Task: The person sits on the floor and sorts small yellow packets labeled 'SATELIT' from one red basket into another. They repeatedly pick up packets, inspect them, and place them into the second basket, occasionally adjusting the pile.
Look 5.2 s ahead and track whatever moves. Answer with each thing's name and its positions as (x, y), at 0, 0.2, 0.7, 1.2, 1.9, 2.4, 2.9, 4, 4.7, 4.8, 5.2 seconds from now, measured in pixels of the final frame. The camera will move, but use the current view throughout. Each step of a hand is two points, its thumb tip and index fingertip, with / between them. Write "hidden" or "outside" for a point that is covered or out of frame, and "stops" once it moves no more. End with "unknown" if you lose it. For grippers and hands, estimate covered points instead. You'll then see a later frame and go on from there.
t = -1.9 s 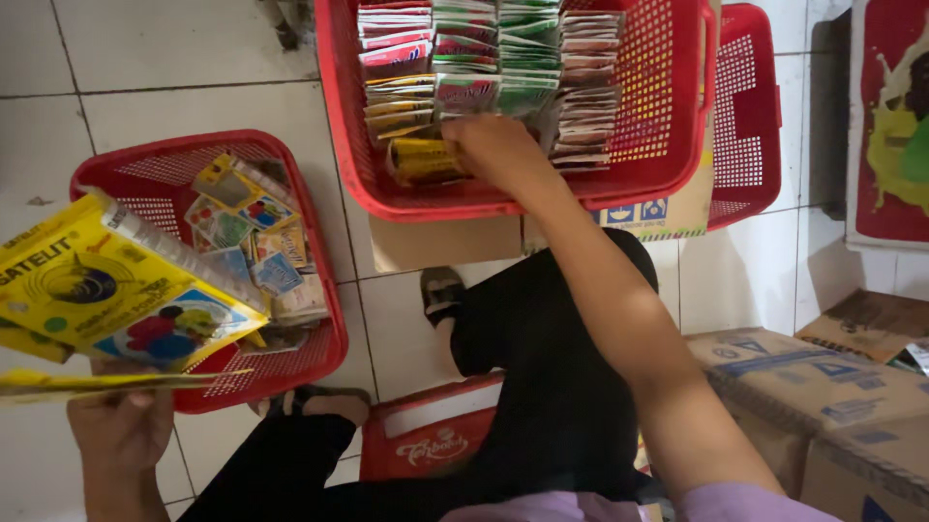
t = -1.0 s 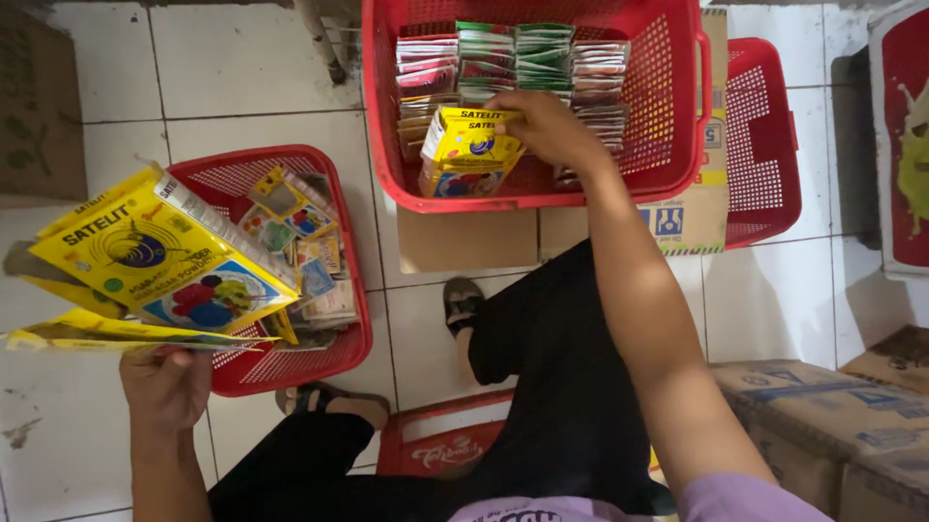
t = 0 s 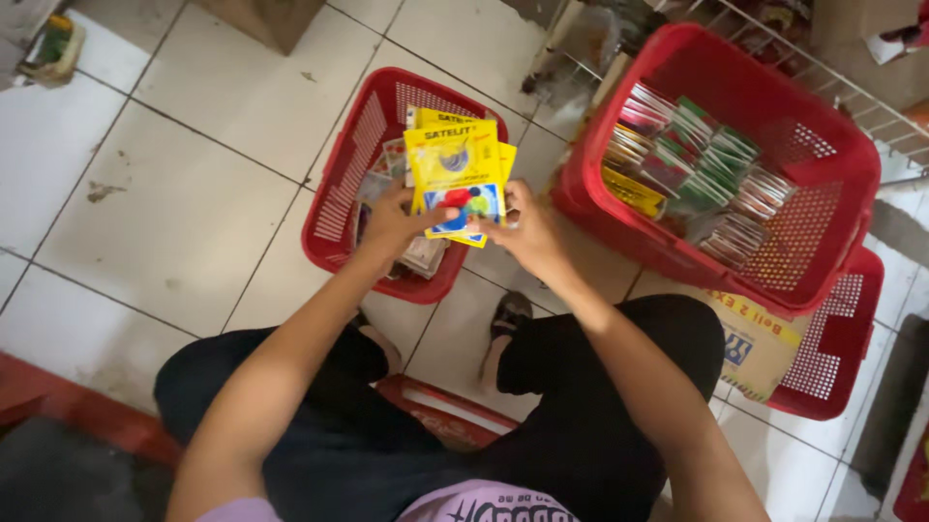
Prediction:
yellow SATELIT box filled with packets: (464, 145) (421, 145) (395, 126) (385, 130) (379, 135) (401, 116) (546, 102) (773, 208) (705, 217) (694, 215) (677, 214)
yellow SATELIT box filled with packets: (633, 191) (633, 191) (633, 191) (633, 191) (633, 191) (633, 191) (633, 191) (655, 193) (609, 214) (611, 207) (642, 201)
bunch of yellow SATELIT packets: (457, 177) (475, 157) (469, 145) (508, 123) (480, 139) (450, 197) hidden (422, 177) stops
left hand: (452, 214)/(445, 201) (430, 191)/(434, 195) (413, 189)/(414, 185) (381, 169)/(394, 161) (389, 153)/(391, 144) (379, 105)/(377, 97) (518, 166)/(520, 156) (634, 215)/(667, 182) (604, 192)/(609, 192) (600, 186)/(598, 188) (653, 195)/(670, 155)
right hand: (478, 220)/(494, 193) (483, 194)/(494, 172) (475, 188)/(481, 164) (511, 170)/(522, 145) (483, 174)/(494, 156) (463, 221)/(474, 209) (609, 190)/(647, 136) (785, 237)/(791, 215) (724, 240)/(727, 216) (715, 240)/(725, 214) (697, 239)/(705, 206)

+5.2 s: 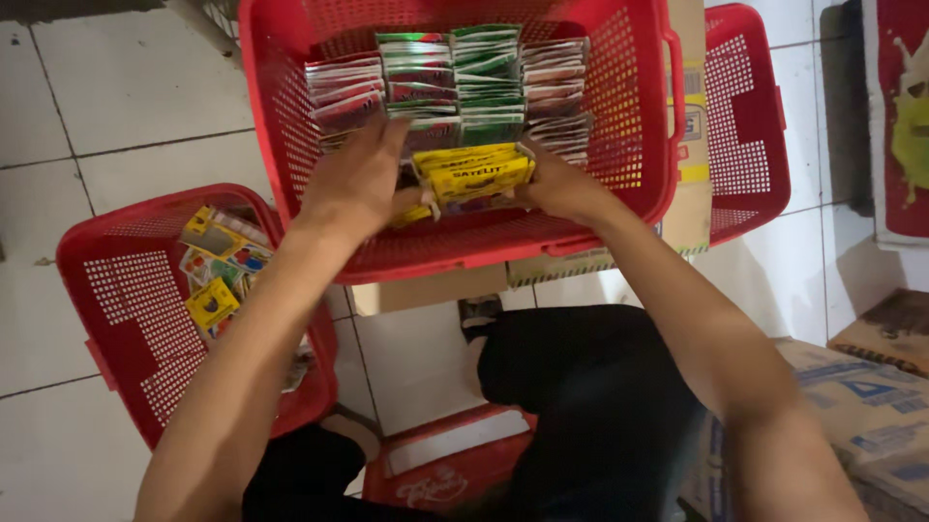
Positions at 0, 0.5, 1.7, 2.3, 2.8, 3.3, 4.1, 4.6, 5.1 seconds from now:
yellow SATELIT box filled with packets: (472, 175) (478, 188) (481, 193) (472, 190) (478, 203) stops
yellow SATELIT box filled with packets: (411, 212) hidden (400, 194) (402, 198) (402, 198) (402, 198) (402, 198) (402, 198) hidden
left hand: (413, 203)/(399, 143) (426, 184)/(433, 177) (356, 195)/(369, 185) (377, 211)/(392, 156) (416, 167)/(411, 108) (415, 158)/(436, 93) (413, 129)/(425, 78) (405, 178)/(381, 111) unknown
right hand: (504, 194)/(492, 148) (517, 179)/(508, 159) (525, 171)/(506, 162) (514, 168)/(496, 159) (507, 151)/(502, 121) (496, 147)/(483, 97) (502, 148)/(484, 99) (461, 142)/(469, 78) (252, 268)/(234, 235)

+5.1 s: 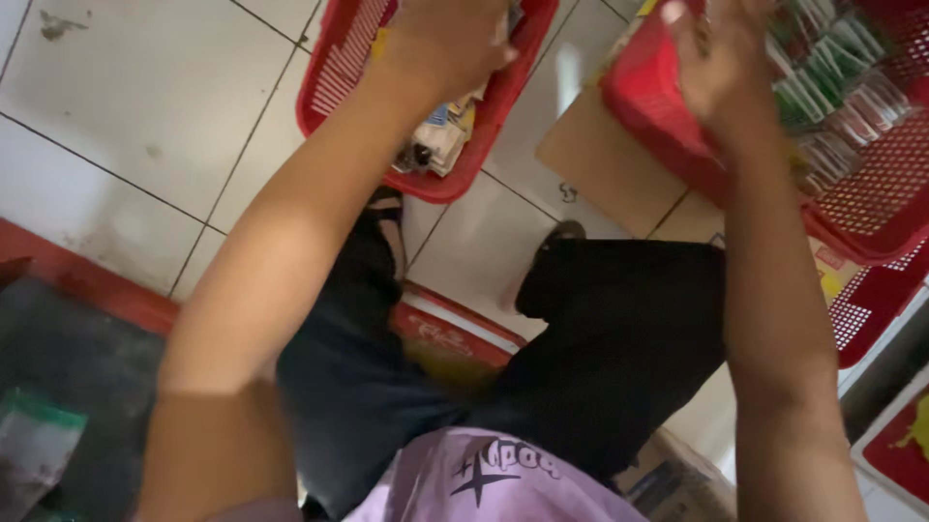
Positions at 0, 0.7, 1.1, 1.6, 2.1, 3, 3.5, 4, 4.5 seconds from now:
bunch of yellow SATELIT packets: (423, 61) (423, 61) (423, 61) (423, 61) (425, 63) (422, 25) (422, 25) hidden hidden
empty yellow agar-agar box with window: (481, 21) (506, 24) outside outside outside outside outside outside outside
red plastic basket of loose packets: (424, 80) (463, 59) (467, 42) (458, 21) stops
right hand: (679, 18)/outside (507, 43)/(508, 24) outside outside (451, 95)/(456, 84) (422, 114)/(416, 102) (501, 65)/(504, 59) (510, 39)/(510, 39) (527, 16)/(527, 13)

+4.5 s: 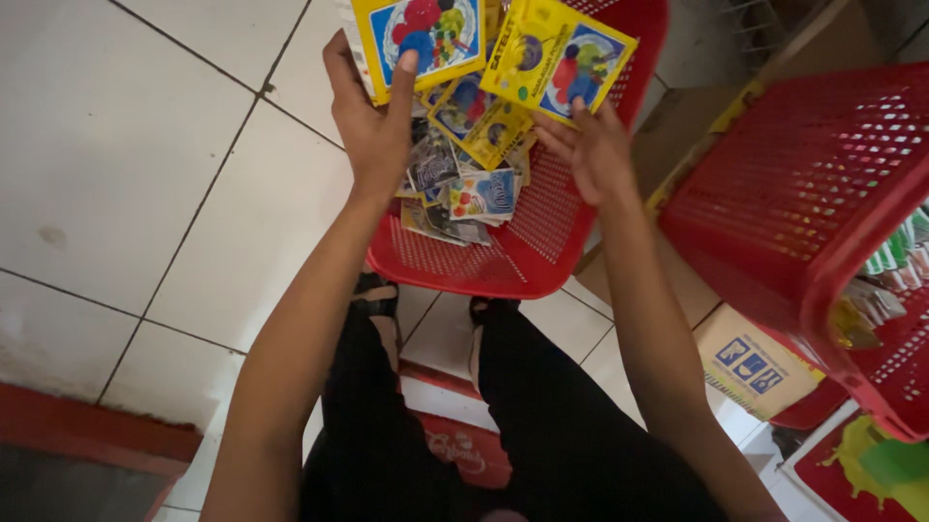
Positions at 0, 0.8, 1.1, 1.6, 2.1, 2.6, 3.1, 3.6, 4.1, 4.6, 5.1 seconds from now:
empty yellow agar-agar box with window: (414, 26) (414, 18) (401, 8) outside (404, 35) (400, 49) (395, 51) (405, 49) (397, 30) outside outside
yellow and white Nutrijell packet: (517, 90) (517, 90) (517, 90) (517, 90) (517, 90) (517, 90) (517, 90) (517, 90) (517, 90) (517, 90) (552, 66)
yellow SATELIT packet: (559, 61) (506, 78) (498, 82) (597, 32) (473, 117) (491, 74) (398, 166) (445, 170) stops
left hand: (409, 61)/(361, 28) (405, 58)/(360, 26) (398, 58)/(353, 28) (398, 46)/(352, 15) (390, 61)/(347, 32) (384, 57)/(342, 32) (381, 62)/(335, 28) (391, 64)/(344, 32) (384, 72)/(314, 41) (374, 64)/(299, 28) (383, 32)/outside
right hand: (574, 102)/(569, 89) (526, 105)/(541, 80) (519, 96)/(528, 80) (623, 63)/(616, 56) (485, 121)/(514, 84) (517, 95)/(520, 74) (423, 205)/(424, 187) (472, 164)/(465, 141) (486, 124)/(491, 105) (478, 135)/(479, 129) (601, 91)/(613, 72)

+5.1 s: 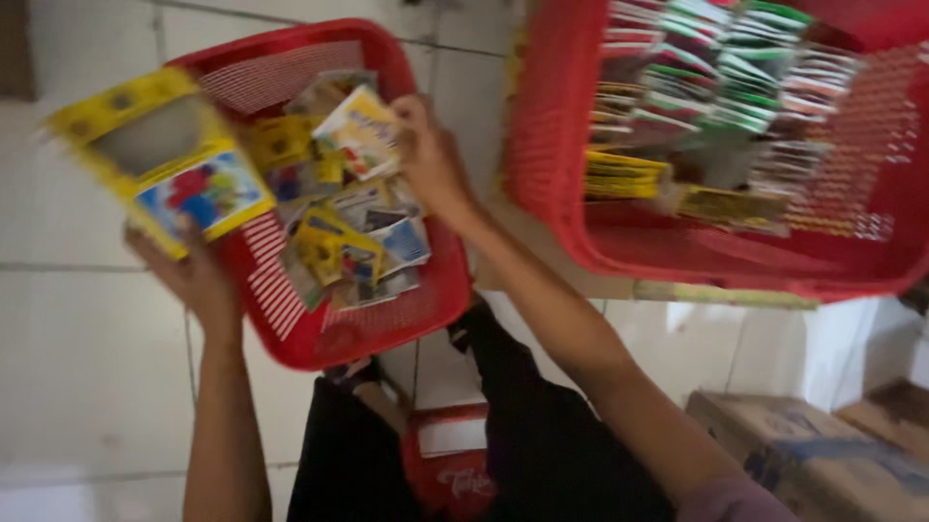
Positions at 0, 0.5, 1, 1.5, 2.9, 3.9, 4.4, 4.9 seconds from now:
empty yellow agar-agar box with window: (163, 160) (276, 189) hidden hidden (338, 181) stops
yellow and white Nutrijell packet: (361, 132) (349, 130) (337, 183) (338, 172) (615, 137) (558, 121) (533, 132) (554, 125)
left hand: (182, 218)/(137, 208) (238, 222)/(206, 187) (306, 231)/(303, 213) (294, 212)/(291, 182) (546, 106)/(535, 100) (547, 160)/(542, 147) (591, 116)/(599, 50) (578, 128)/(592, 54)
right hand: (400, 131)/(397, 112) (373, 111)/(374, 96) (352, 150)/(349, 134) (393, 203)/(396, 173) (665, 154)/(656, 144) (606, 140)/(602, 120) (568, 169)/(539, 123) (589, 157)/(585, 123)

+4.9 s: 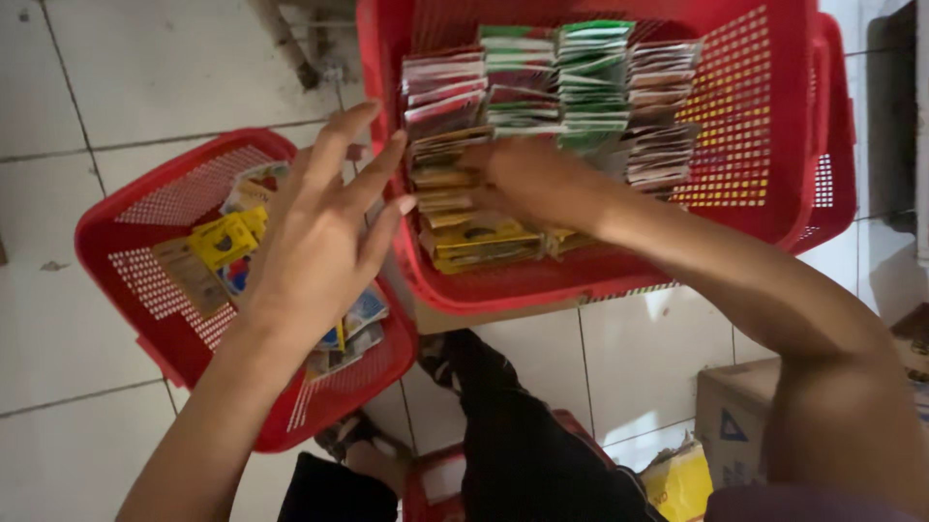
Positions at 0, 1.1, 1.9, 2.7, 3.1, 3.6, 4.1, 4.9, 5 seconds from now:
yellow SATELIT box filled with packets: (573, 239) (581, 195) (572, 202) (511, 254) stops
empty yellow agar-agar box with window: (279, 272) (279, 272) (279, 272) (279, 272) (300, 276) (204, 369) (86, 385) (81, 393) (82, 392)
yellow SATELIT packet: (298, 339) (298, 339) (298, 339) (298, 339) (298, 339) (298, 339) (298, 339) (291, 275) (287, 273)
red plastic basket of loose packets: (244, 287) (244, 287) (244, 287) (251, 305) (271, 292) (241, 317) stops
left hand: (410, 208)/(397, 144) (415, 199)/(404, 139) (420, 202)/(404, 145) (190, 382)/(132, 339) (195, 379)/(158, 339) (212, 378)/(158, 348) (107, 407)/(51, 406) (99, 410)/(24, 413) (102, 410)/(28, 413)
right hand: (468, 209)/(461, 176) (595, 199)/(569, 189) (600, 196)/(585, 158) (323, 363)/(281, 337) (319, 283)/(316, 249) (259, 347)/(230, 329) (279, 255)/(268, 235) (315, 262)/(304, 248) (311, 264)/(297, 251)

